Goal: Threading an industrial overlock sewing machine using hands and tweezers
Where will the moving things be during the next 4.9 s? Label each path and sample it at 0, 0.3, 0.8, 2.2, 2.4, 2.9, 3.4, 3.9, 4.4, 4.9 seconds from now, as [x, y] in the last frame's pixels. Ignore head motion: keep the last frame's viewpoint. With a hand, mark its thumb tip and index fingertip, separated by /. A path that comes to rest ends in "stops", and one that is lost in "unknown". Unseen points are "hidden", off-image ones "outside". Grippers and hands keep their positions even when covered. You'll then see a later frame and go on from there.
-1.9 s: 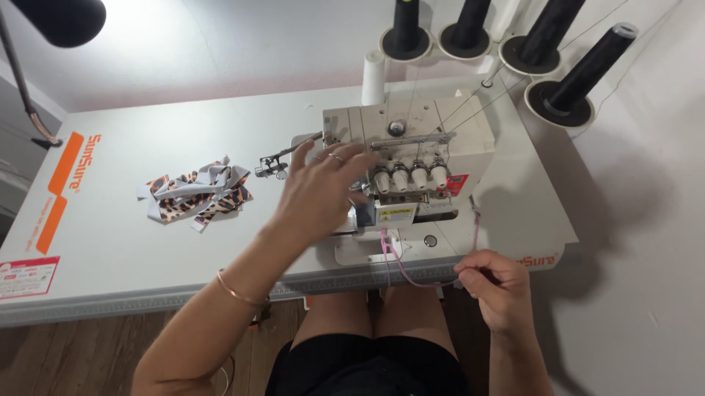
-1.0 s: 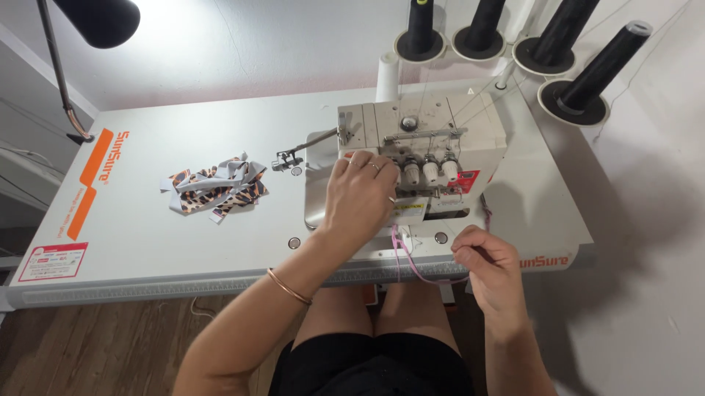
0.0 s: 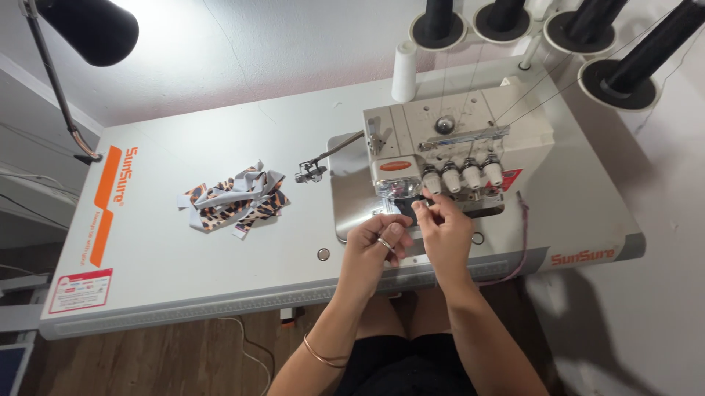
thin black sewing thread: [416, 209] [407, 204] [430, 219] [459, 173] [457, 174] [462, 173] [454, 178] [441, 171] [447, 166] [452, 166]
left hand: [401, 223]/[409, 222] [390, 228]/[398, 229] [428, 241]/[435, 246] [450, 170]/[452, 170] [446, 172]/[447, 169] [443, 169]/[449, 168] [437, 169]/[443, 169] [433, 175]/[441, 174] [436, 170]/[442, 167] [434, 168]/[440, 167]
right hand: [418, 201]/[424, 194] [413, 190]/[419, 193] [431, 204]/[432, 205] [473, 174]/[470, 176] [467, 174]/[464, 179] [475, 175]/[475, 179] [463, 185]/[460, 194] [452, 183]/[453, 199] [455, 163]/[449, 165] [463, 167]/[460, 171]

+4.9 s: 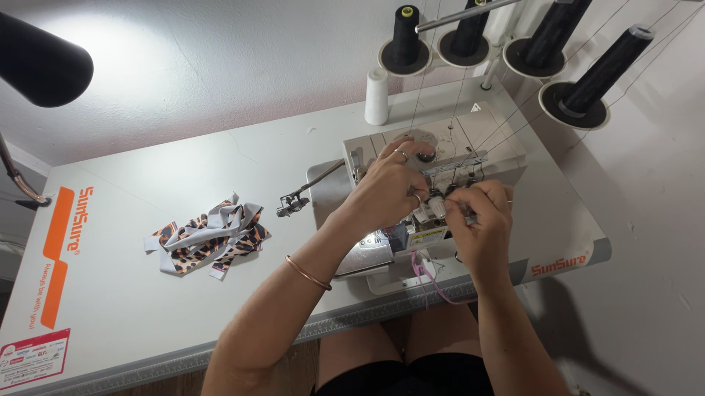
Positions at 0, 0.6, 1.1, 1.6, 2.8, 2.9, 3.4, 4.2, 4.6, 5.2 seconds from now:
thin black sewing thread: [439, 196] [440, 194] [442, 189] [434, 194] [453, 201] [469, 218] [433, 198] [446, 194] [431, 196] [430, 196]
right hand: [450, 197]/[449, 202] [453, 190]/[450, 199] [454, 186]/[448, 193] [444, 188]/[438, 192] [459, 205]/[459, 218] [483, 217]/[481, 235] [461, 225]/[477, 206] [458, 194]/[453, 196] [438, 193]/[435, 196] [436, 190]/[435, 194]

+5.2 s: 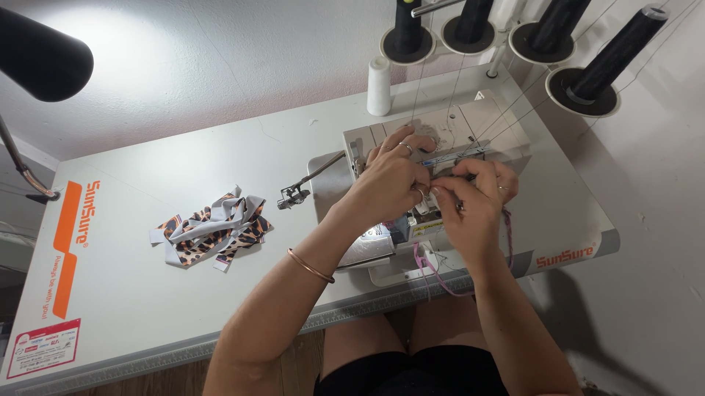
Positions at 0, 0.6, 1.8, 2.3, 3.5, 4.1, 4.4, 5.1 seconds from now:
thin black sewing thread: [431, 186] [429, 188] [431, 188] [438, 185] [458, 179] [505, 224] [430, 188] [436, 186]
right hand: [437, 180]/[435, 184] [436, 185]/[434, 191] [435, 193]/[436, 196] [449, 189]/[448, 187] [469, 184]/[466, 184] [529, 233]/[523, 236] [429, 204]/[454, 162] [614, 261]/[612, 277]

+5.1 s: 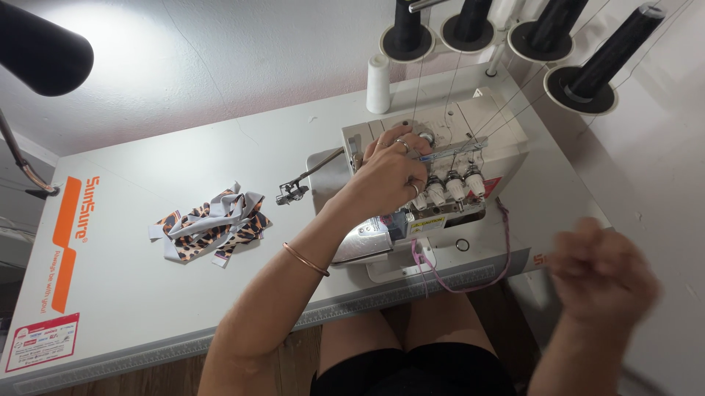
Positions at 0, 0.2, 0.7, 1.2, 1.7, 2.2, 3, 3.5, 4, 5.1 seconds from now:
thin black sewing thread: [434, 185] [430, 185] [429, 184] [429, 186] [440, 200] [429, 206] [344, 220] [388, 209] [360, 243] [440, 247]
left hand: [415, 190]/[417, 190] [415, 184]/[418, 195] [417, 190]/[422, 190] [419, 191]/[424, 190] [419, 192]/[420, 193] [418, 192]/[420, 193] [339, 224]/[340, 217] [372, 224]/[389, 208] [357, 244]/[366, 231] [355, 242]/[361, 242]
right hand: [610, 259]/[607, 275] [575, 243]/[583, 220] [461, 223]/[466, 199] [433, 191]/[434, 180] [450, 200]/[445, 205] [434, 206]/[429, 212] unknown

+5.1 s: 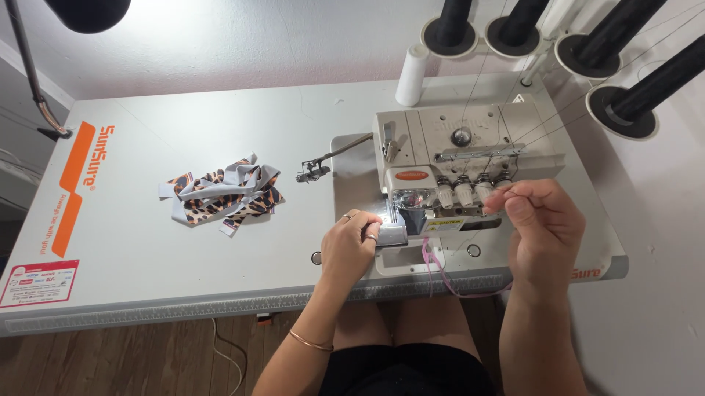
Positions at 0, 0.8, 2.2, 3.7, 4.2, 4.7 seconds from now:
thin black sewing thread: [468, 240] [466, 244] [478, 240] [480, 240] [477, 258] [477, 254]
left hand: [372, 225]/[377, 227] [370, 227]/[377, 229] [369, 228]/[377, 229] [369, 230]/[378, 230] [371, 232]/[378, 232] [375, 187]/[383, 169]
right hand: [512, 198]/[515, 196] [515, 203]/[513, 197] [522, 203]/[519, 200] [530, 209]/[527, 206] [531, 232]/[526, 228] [519, 235]/[518, 230]

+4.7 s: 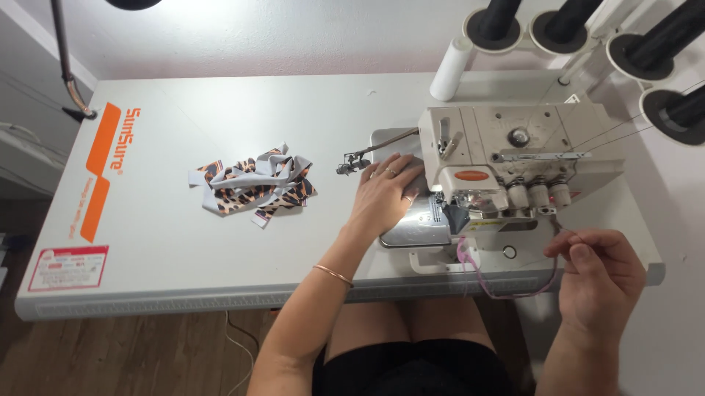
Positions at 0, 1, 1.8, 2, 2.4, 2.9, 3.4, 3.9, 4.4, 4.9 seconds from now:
metal presser foot with swing arm: [354, 164] [354, 164] [354, 164] [354, 164] [354, 164] [353, 162] [421, 206] [428, 205] [432, 206] [370, 183]
left hand: [414, 187]/[423, 170] [334, 288]/[341, 268] [264, 249]/[251, 224] [248, 238]/[237, 221] [195, 218]/[200, 207] [349, 177]/[341, 148] [413, 205]/[395, 219] [429, 204]/[420, 203] [422, 205]/[416, 214] [339, 201]/[342, 193]
right hand: [577, 247]/[576, 242] [528, 295]/[539, 290] [377, 288]/[365, 296] [339, 338]/[325, 317] [404, 342]/[393, 311] [443, 349]/[431, 316] [467, 337]/[451, 306] [437, 156]/[442, 126] [442, 160]/[441, 117] [531, 220]/[538, 218]

